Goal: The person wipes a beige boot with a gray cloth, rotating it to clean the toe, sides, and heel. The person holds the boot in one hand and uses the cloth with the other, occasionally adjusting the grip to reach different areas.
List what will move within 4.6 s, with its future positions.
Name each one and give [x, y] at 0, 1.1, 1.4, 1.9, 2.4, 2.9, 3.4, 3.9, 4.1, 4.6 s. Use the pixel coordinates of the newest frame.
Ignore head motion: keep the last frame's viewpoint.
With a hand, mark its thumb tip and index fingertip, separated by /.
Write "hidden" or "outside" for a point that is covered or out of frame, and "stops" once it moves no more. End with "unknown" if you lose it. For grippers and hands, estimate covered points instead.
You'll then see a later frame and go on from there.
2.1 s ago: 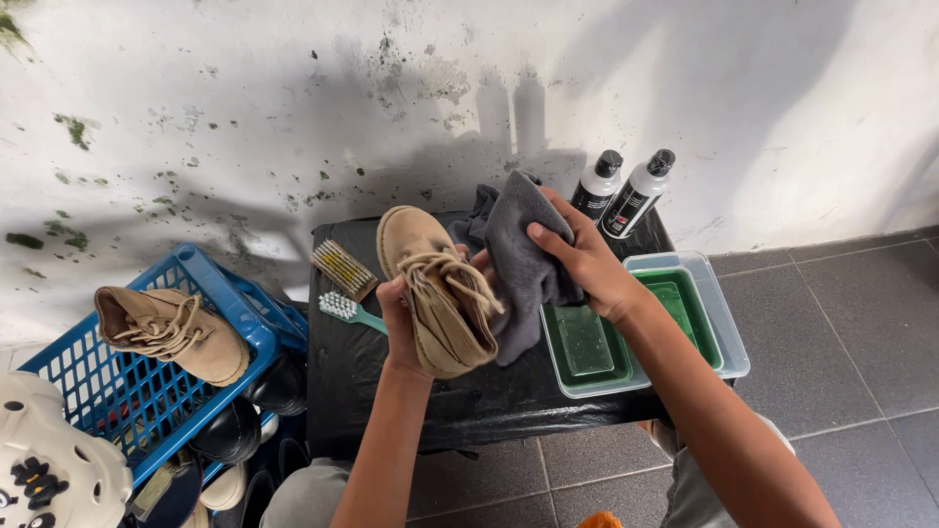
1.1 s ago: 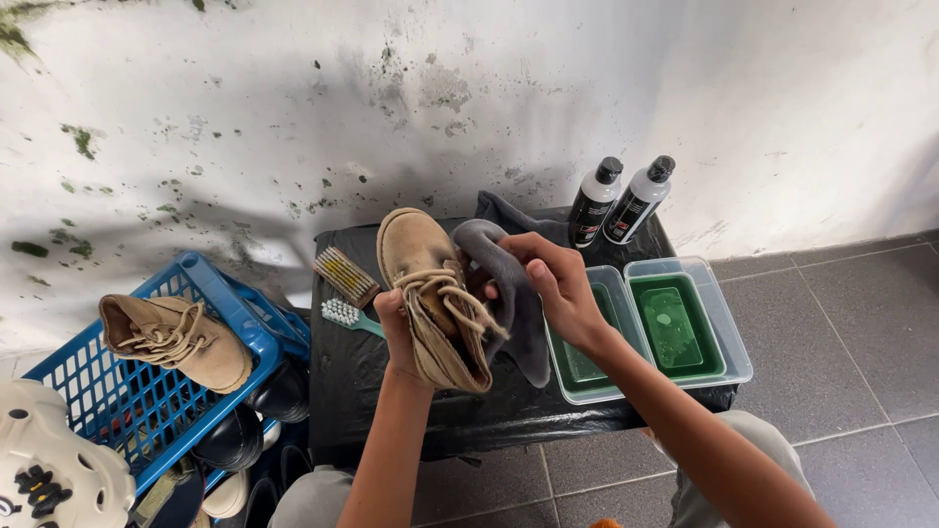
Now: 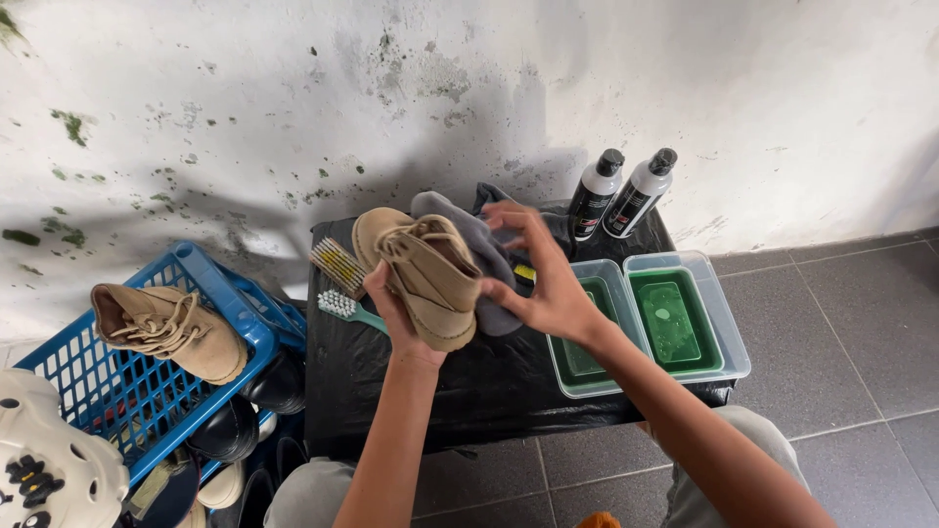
beige lace-up boot: [418, 276] [441, 273] [429, 265] [443, 262] [425, 264] [415, 249] [443, 263] [444, 263] [439, 270] [448, 267]
gray cloth with yellow underside: [481, 258] [585, 227] [537, 264] [526, 238] [496, 249] [508, 239] [528, 258] [531, 284] [508, 292] [522, 282]
left hand: [382, 247]/[417, 222] [403, 250]/[434, 221] [396, 256]/[412, 232] [454, 261]/[393, 253] [454, 262]/[371, 264] [407, 254]/[360, 258] [464, 262]/[393, 254] [464, 268]/[400, 235] [472, 294]/[393, 246] [462, 284]/[408, 257]
right hand: [473, 287]/[485, 226] [611, 210]/[554, 163] [544, 241]/[538, 230] [546, 226]/[540, 212] [494, 273]/[490, 225] [514, 254]/[497, 222] [493, 265]/[495, 274] [495, 283]/[510, 305] [480, 292]/[493, 316] [486, 295]/[493, 305]

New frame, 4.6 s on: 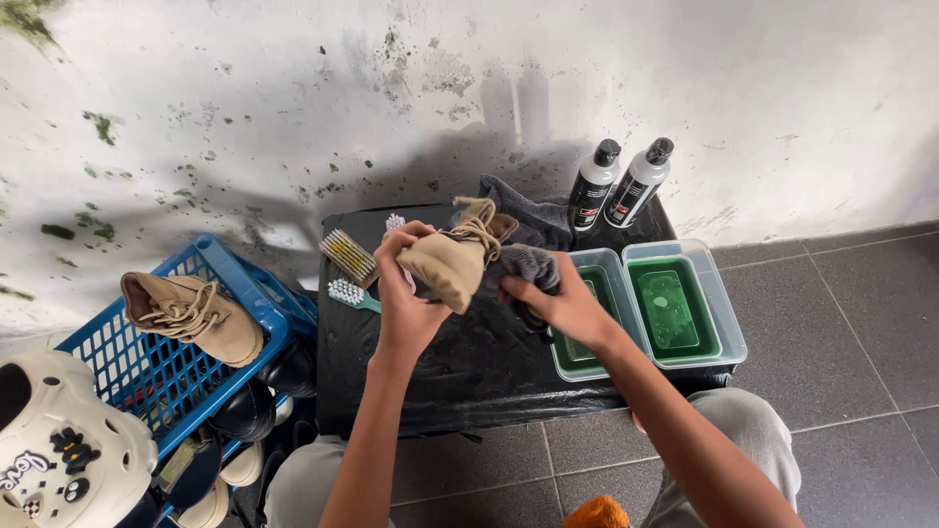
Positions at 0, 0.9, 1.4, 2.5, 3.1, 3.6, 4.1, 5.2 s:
beige lace-up boot: [456, 257] [461, 283] [471, 287] [477, 290] stops
gray cloth with yellow underside: [530, 271] [497, 281] [509, 271] [511, 270] [508, 270] [511, 274] [511, 271] [519, 261]
left hand: [471, 273]/[416, 246] [488, 316]/[467, 252] [495, 318]/[471, 256] stops
right hand: [494, 284]/[501, 294] [484, 297]/[467, 255] [493, 281]/[482, 261] [496, 274]/[492, 267] [498, 270]/[488, 264] [500, 275]/[491, 279] [498, 276]/[491, 276] [505, 265]/[508, 280]

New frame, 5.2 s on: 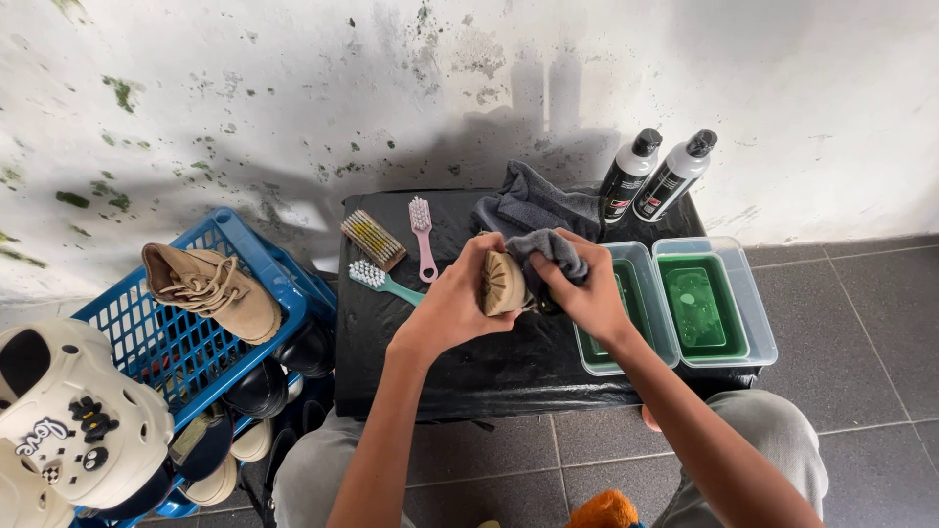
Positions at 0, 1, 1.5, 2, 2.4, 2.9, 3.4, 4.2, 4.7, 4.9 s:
gray cloth with yellow underside: [549, 254] [550, 259] [543, 255] [557, 272] [545, 271] [556, 277] [547, 264] [547, 267] [539, 285] [541, 265]
right hand: [533, 257]/[536, 273] [538, 265]/[534, 277] [533, 259]/[527, 263] [542, 265]/[528, 275] [532, 271]/[517, 256] [543, 269]/[522, 265] [539, 258]/[525, 256] [538, 263]/[520, 253] [529, 283]/[511, 267] [534, 265]/[516, 253]

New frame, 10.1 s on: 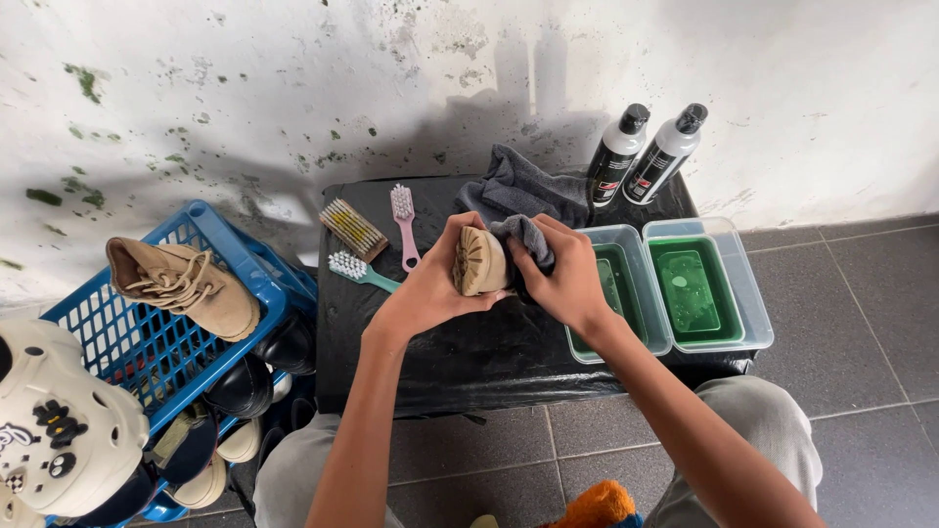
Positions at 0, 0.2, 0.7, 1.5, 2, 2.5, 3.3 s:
beige lace-up boot: [480, 261] [482, 262] [483, 260] [466, 297] [444, 271] [458, 267] [460, 256]
gray cloth with yellow underside: [524, 241] [533, 244] [533, 243] [543, 238] [494, 289] [498, 280] [502, 258]
left hand: [496, 296]/[488, 227] [498, 297]/[487, 232] [497, 294]/[486, 227] [444, 323]/[460, 249] [431, 318]/[464, 247] [446, 315]/[481, 243] [452, 299]/[470, 228]
right hand: [518, 240]/[514, 252] [525, 242]/[533, 259] [518, 240]/[533, 265] [528, 241]/[530, 252] [486, 296]/[465, 271] [493, 287]/[479, 261] [514, 268]/[484, 235]

